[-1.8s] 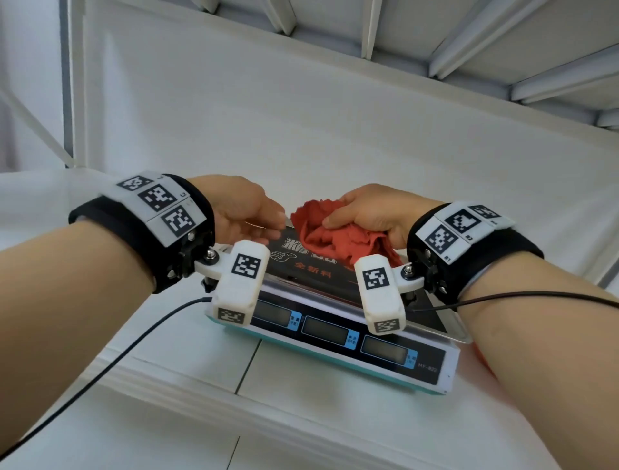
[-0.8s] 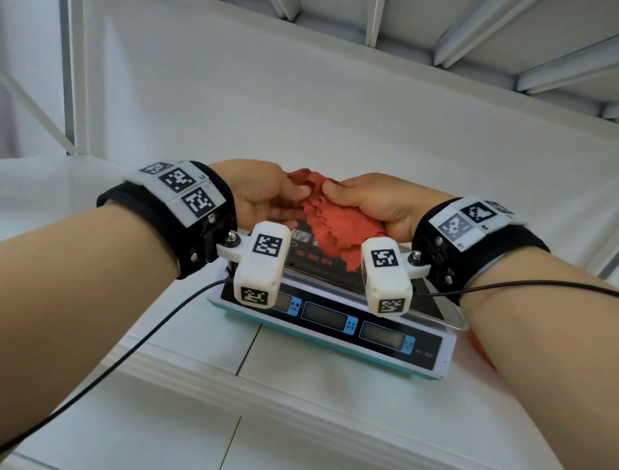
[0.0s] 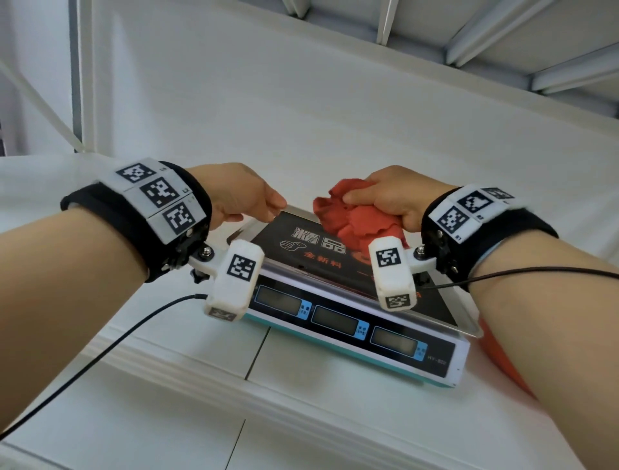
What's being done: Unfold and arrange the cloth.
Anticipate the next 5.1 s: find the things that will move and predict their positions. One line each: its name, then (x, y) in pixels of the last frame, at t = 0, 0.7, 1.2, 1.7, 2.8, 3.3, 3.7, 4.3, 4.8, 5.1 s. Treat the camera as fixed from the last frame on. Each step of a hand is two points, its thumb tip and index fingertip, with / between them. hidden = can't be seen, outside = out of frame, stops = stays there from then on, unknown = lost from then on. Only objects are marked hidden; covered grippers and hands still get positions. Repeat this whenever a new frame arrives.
red cloth: (356, 218) (294, 240) (307, 251) (356, 249) (347, 282) (403, 297) (419, 308) (467, 328) (482, 338) (499, 347)
left hand: (271, 218)/(286, 206) (233, 246)/(267, 217) (229, 252)/(264, 217) (296, 278)/(282, 219) (289, 286)/(281, 220) (307, 295)/(292, 227) (380, 326)/(384, 266) (375, 311)/(377, 243) (408, 324)/(406, 261) (404, 321)/(402, 265)
right hand: (339, 202)/(351, 199) (279, 239)/(262, 235) (316, 244)/(273, 255) (365, 240)/(333, 238) (325, 296)/(300, 274) (385, 318)/(378, 299) (386, 327)/(363, 287) (438, 343)/(435, 317) (447, 348)/(443, 322) (467, 357)/(466, 328)

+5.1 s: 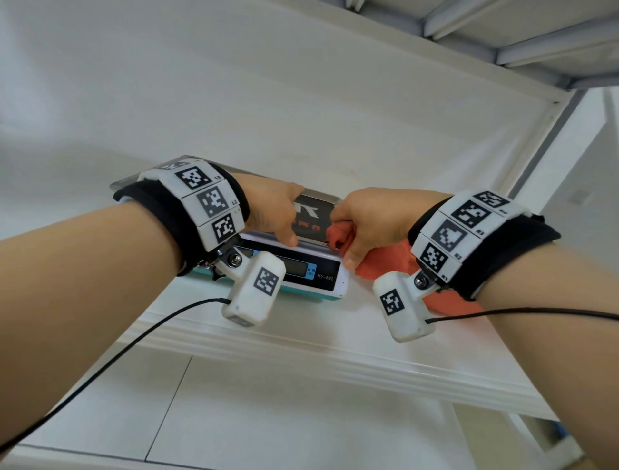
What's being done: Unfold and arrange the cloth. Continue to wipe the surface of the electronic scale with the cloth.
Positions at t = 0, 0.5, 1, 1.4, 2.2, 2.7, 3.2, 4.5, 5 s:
red cloth: (368, 256) (363, 255) (361, 244) (313, 179) (264, 161) (260, 175) (261, 180) (329, 187) (293, 189)
left hand: (295, 246)/(300, 201) (293, 246)/(297, 207) (299, 243)/(302, 203) (293, 195)/(309, 185) (240, 155)/(257, 155) (262, 137)/(264, 144) (281, 171)/(282, 142) (211, 135)/(214, 156) (192, 140)/(199, 165)
right hand: (345, 268)/(342, 244) (343, 260)/(341, 240) (330, 245)/(330, 223) (294, 154)/(290, 146) (296, 173)/(287, 155) (290, 185)/(274, 180) (267, 156)/(268, 148) (330, 178)/(329, 179) (285, 182)/(297, 188)

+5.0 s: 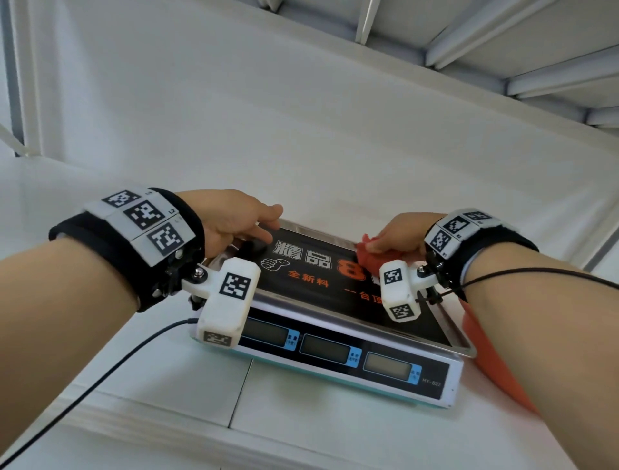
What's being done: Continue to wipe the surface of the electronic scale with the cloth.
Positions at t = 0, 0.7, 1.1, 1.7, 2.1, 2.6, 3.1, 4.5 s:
red cloth: (372, 257) (324, 240) (307, 234) (278, 224) (266, 244) (278, 246) (309, 255) (397, 276)
left hand: (280, 209)/(280, 233) (266, 190)/(270, 214) (264, 187)/(269, 214) (257, 182)/(262, 210) (258, 180)/(264, 212) (261, 200)/(260, 217) (273, 224)/(274, 235) (365, 243)/(355, 251)
right hand: (364, 250)/(375, 255) (323, 238)/(330, 240) (298, 231)/(311, 236) (270, 222)/(288, 225) (277, 237)/(265, 242) (291, 248)/(278, 248) (320, 255)/(309, 255) (407, 284)/(396, 272)

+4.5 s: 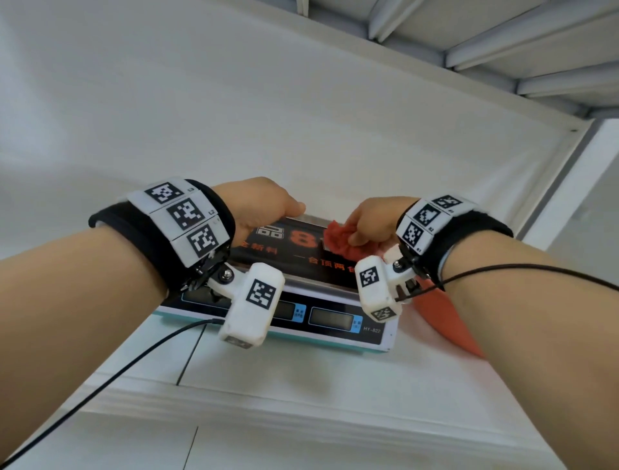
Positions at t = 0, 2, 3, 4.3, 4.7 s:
red cloth: (345, 241) (334, 262) (309, 247) (193, 222) (205, 239)
left hand: (306, 207)/(299, 217) (307, 295)/(311, 240) (214, 285)/(204, 213) (163, 274)/(178, 212) (160, 274)/(175, 209)
right hand: (354, 247)/(345, 238) (339, 270)/(340, 268) (312, 239)/(311, 247) (198, 223)/(184, 223) (225, 234)/(193, 246)

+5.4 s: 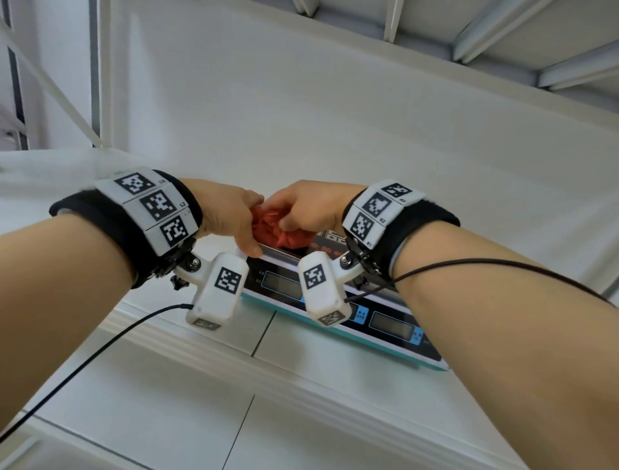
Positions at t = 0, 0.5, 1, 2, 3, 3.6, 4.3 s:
red cloth: (277, 229) (343, 259) (352, 247) (382, 267) (450, 297) (447, 301) (457, 296)
left hand: (263, 268)/(264, 220) (273, 274)/(275, 226) (338, 286)/(333, 220) (374, 304)/(369, 247) (400, 300)/(397, 252) (401, 311)/(402, 268) (401, 298)/(398, 255)
right hand: (284, 226)/(254, 218) (358, 256)/(334, 266) (362, 252)/(337, 246) (378, 270)/(350, 264) (461, 301)/(440, 307) (446, 334)/(433, 308) (453, 324)/(435, 301)

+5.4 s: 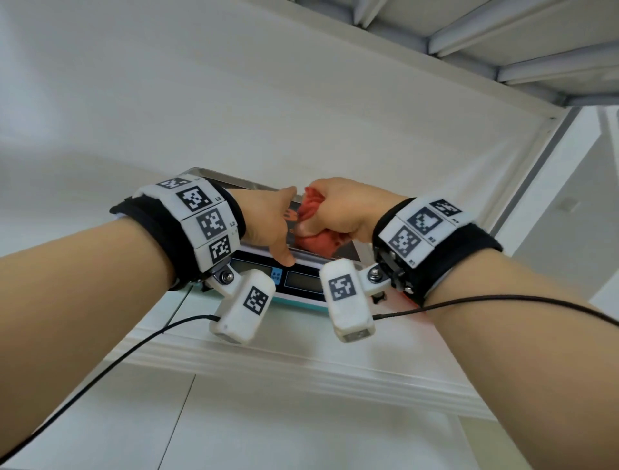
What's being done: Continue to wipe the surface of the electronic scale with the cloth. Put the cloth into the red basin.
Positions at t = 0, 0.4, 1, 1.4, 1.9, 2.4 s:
red cloth: (317, 228) (330, 229) (211, 196) (165, 188) (305, 228) (431, 224)
left hand: (295, 269)/(295, 194) (256, 251)/(258, 180) (212, 244)/(185, 176) (182, 241)/(172, 215) (257, 241)/(240, 167) (390, 248)/(365, 186)
right hand: (297, 235)/(300, 216) (312, 234)/(315, 216) (187, 200)/(201, 176) (153, 202)/(148, 172) (303, 229)/(285, 214) (418, 226)/(412, 211)

